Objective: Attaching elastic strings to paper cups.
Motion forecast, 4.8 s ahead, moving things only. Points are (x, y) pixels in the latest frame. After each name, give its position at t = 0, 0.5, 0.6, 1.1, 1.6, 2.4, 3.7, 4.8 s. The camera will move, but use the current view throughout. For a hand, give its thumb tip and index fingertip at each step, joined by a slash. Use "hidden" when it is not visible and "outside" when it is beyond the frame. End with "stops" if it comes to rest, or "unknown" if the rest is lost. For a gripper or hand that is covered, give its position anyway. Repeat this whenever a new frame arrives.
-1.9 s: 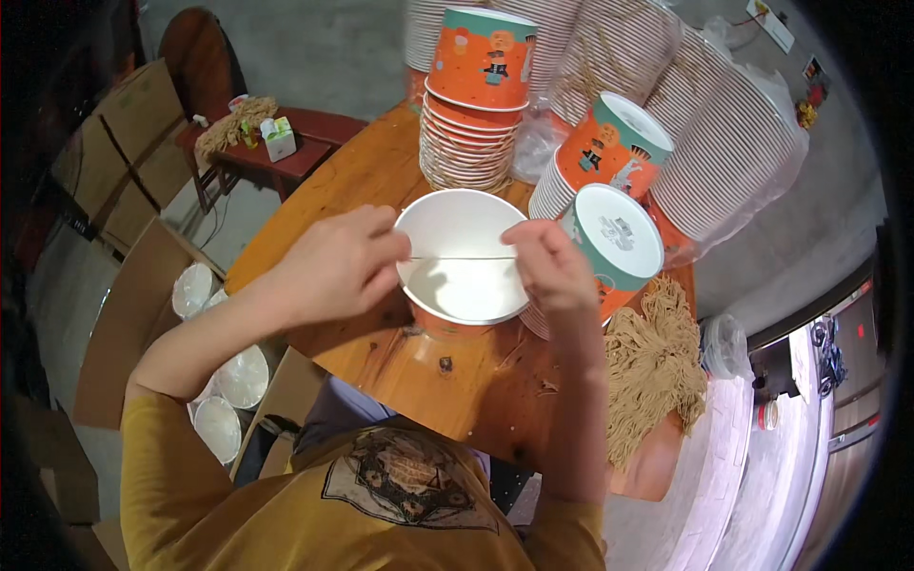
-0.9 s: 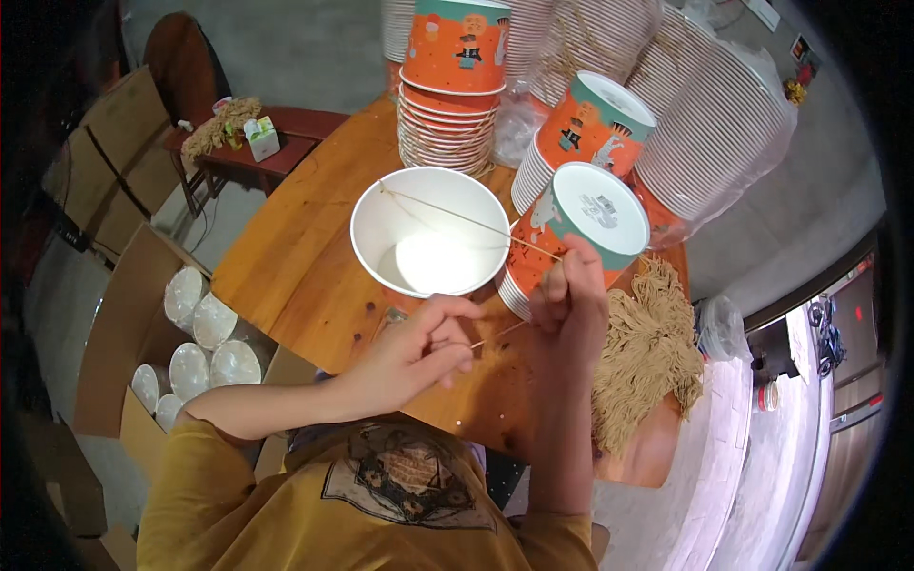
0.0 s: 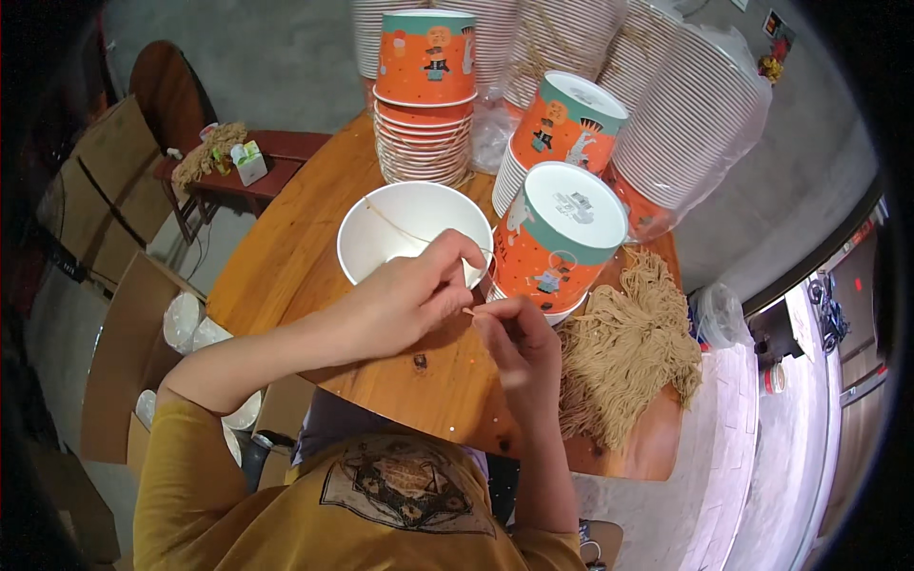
orange Halloween paper cup: (414, 246) (397, 251) (395, 252) (387, 253) (357, 234) (330, 233) (313, 227) (284, 238)
tan elastic string: (436, 240) (426, 237) (423, 238) (413, 239) (380, 222) (346, 208) (322, 203) (353, 247)
left hand: (465, 296)/(470, 265) (416, 295)/(442, 263) (410, 296)/(438, 266) (405, 292)/(430, 266) (381, 268)/(404, 244) (354, 282)/(353, 264) (337, 259)/(342, 225) (345, 250)/(340, 251)
right hand: (479, 322)/(483, 317) (461, 309)/(477, 306) (451, 306)/(467, 298) (439, 298)/(452, 292) (418, 279)/(425, 271) (381, 265)/(375, 275) (360, 245)/(368, 227) (366, 251)/(371, 241)

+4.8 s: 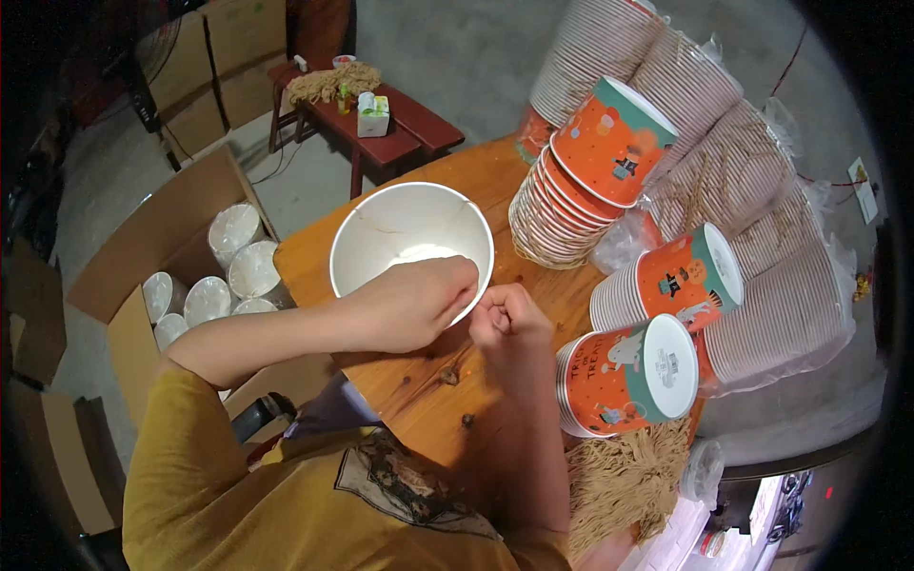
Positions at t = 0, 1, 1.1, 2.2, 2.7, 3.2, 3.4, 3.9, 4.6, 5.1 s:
orange Halloween paper cup: (413, 257) (445, 292) stops
tan elastic string: (473, 300) (497, 308) (500, 307) (498, 331) (510, 321) (497, 329) (496, 326) (495, 325) (493, 326) (498, 315)
left hand: (465, 300)/(457, 294) (489, 312)/(489, 306) (492, 310)/(491, 305) (503, 322)/(495, 337) (500, 327)/(492, 336) (487, 330)/(498, 320) (482, 340)/(498, 319) (484, 332)/(502, 305) (474, 340)/(481, 326) (483, 327)/(480, 323)
right hand: (481, 307)/(493, 303) (504, 313)/(501, 310) (507, 321)/(506, 318) (487, 349)/(498, 344) (496, 345)/(505, 342) (508, 335)/(507, 328) (504, 335)/(511, 327) (497, 331)/(508, 329) (494, 330)/(505, 329) (502, 333)/(513, 330)

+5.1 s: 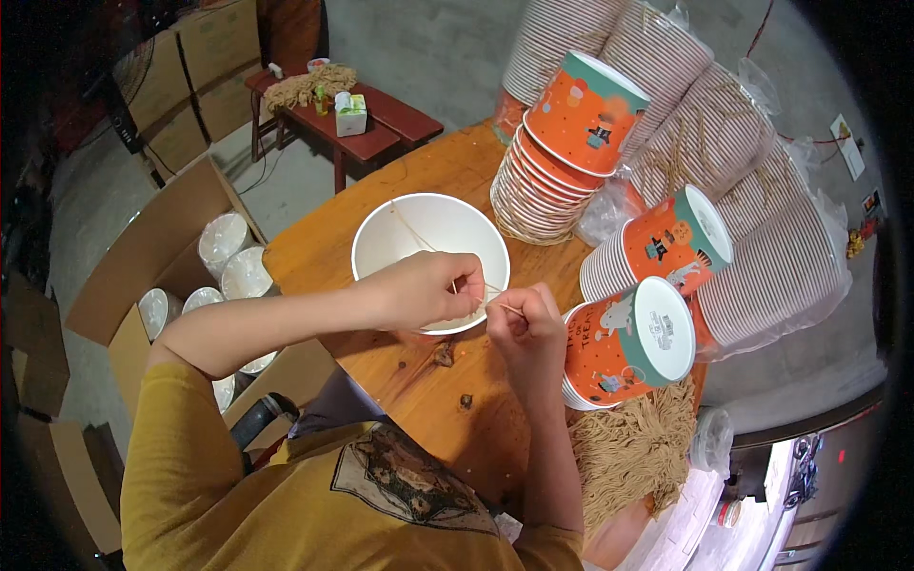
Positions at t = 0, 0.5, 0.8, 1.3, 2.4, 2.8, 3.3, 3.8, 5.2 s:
orange Halloween paper cup: (430, 263) (430, 263) (430, 263) (430, 263) (430, 263) (430, 263) (430, 263) (430, 263) (457, 269)
tan elastic string: (486, 291) (487, 295) (486, 298) (489, 297) (492, 308) (490, 306) (493, 298) (493, 300) (490, 281)
left hand: (471, 305)/(468, 301) (474, 312)/(473, 311) (468, 304)/(466, 298) (481, 305)/(484, 286) (483, 310)/(488, 272) (482, 316)/(492, 276) (471, 313)/(468, 309) (474, 314)/(469, 306) (467, 308)/(460, 302)
right hand: (491, 309)/(501, 304) (488, 310)/(502, 305) (487, 310)/(500, 305) (493, 308)/(505, 303) (500, 317)/(502, 312) (494, 315)/(502, 311) (503, 318)/(509, 312) (489, 325)/(506, 315) (495, 350)/(507, 340)

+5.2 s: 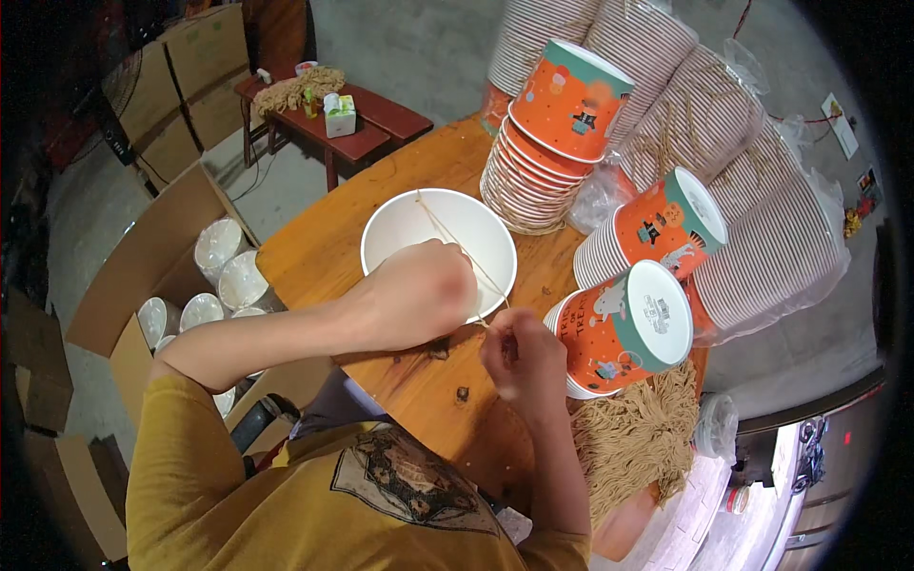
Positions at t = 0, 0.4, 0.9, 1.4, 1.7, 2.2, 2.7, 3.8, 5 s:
orange Halloween paper cup: (438, 257) (440, 252) (486, 277) (482, 267) (477, 267) (470, 266) (450, 265) (590, 38) (574, 97)
tan elastic string: (478, 271) (477, 278) (465, 291) (468, 280) (475, 279) (478, 272) (495, 273) (578, 104) hidden
left hand: (456, 299)/(449, 293) (457, 304)/(452, 284) (408, 308)/(421, 300) (452, 292)/(443, 289) (439, 320)/(437, 312) (419, 322)/(431, 316) (399, 307)/(418, 301) (321, 274)/(332, 246) (549, 318)/(549, 285)
right hand: (488, 341)/(499, 330) (492, 340)/(496, 329) (487, 290)/(493, 282) (481, 277)/(485, 275) (503, 265)/(506, 265) (501, 260)/(503, 256) (525, 277)/(524, 271) (613, 89)/(606, 98) (658, 287)/(673, 285)

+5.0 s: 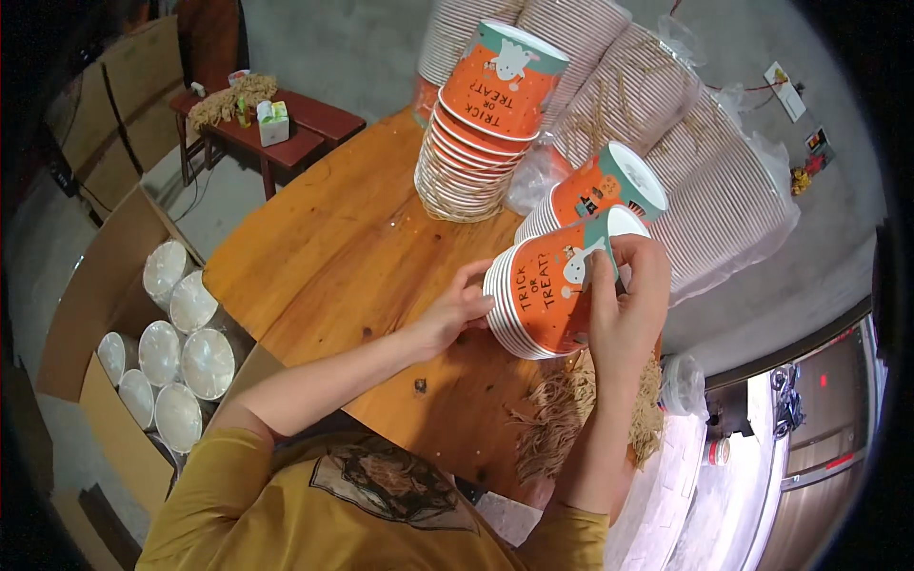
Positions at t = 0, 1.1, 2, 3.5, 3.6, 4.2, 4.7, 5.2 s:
short stack of orange paper cups: (561, 287) (529, 287) stops
orange Halloween paper cup: hidden (317, 176) (309, 256) (336, 281) (331, 283) (343, 281) (312, 300) (319, 289)
tan elastic string: hidden hidden hidden (373, 331) (364, 336) (406, 383) (353, 316) (348, 298)
left hand: (495, 300)/(492, 268) (275, 172)/(290, 179) (292, 311)/(301, 296) (326, 337)/(322, 327) (340, 327)/(334, 318) (282, 330)/(304, 314) (282, 322)/(302, 292) (282, 302)/(311, 266)
right hand: (599, 256)/(615, 252) (489, 227)/(483, 224) (452, 355)/(446, 347) (449, 323)/(446, 304) (418, 325)/(418, 283) (380, 318)/(384, 314) (352, 320)/(366, 314) (359, 299)/(362, 297)

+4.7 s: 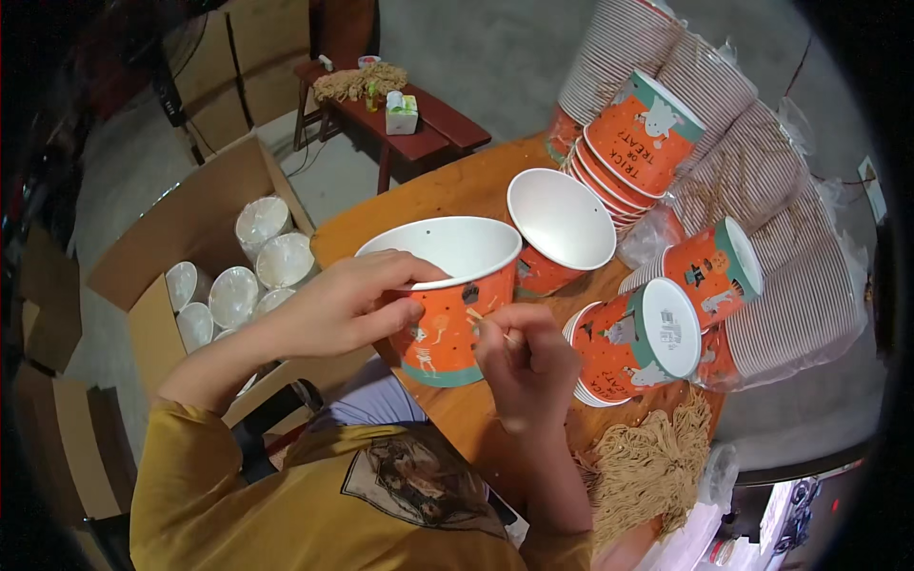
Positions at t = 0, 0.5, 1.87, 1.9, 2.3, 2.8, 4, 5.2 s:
orange Halloween paper cup: (444, 297) (453, 288) (465, 292) (466, 292) (443, 274) (438, 274) (459, 283) (459, 283)
tan elastic string: (483, 323) (478, 305) (492, 307) (493, 308) (485, 311) (468, 380) (513, 322) (543, 312)
left hand: (409, 309)/(438, 286) (415, 290)/(452, 264) (455, 325)/(478, 289) (455, 326)/(479, 288) (453, 326)/(474, 287) (470, 302)/(479, 301) (511, 288)/(508, 289) (532, 322)/(527, 335)
right hand: (482, 327)/(495, 325) (487, 308)/(493, 307) (504, 312)/(510, 304) (504, 313)/(510, 305) (482, 323)/(503, 313) (484, 315)/(501, 306) (525, 303)/(516, 312) (549, 319)/(551, 315)

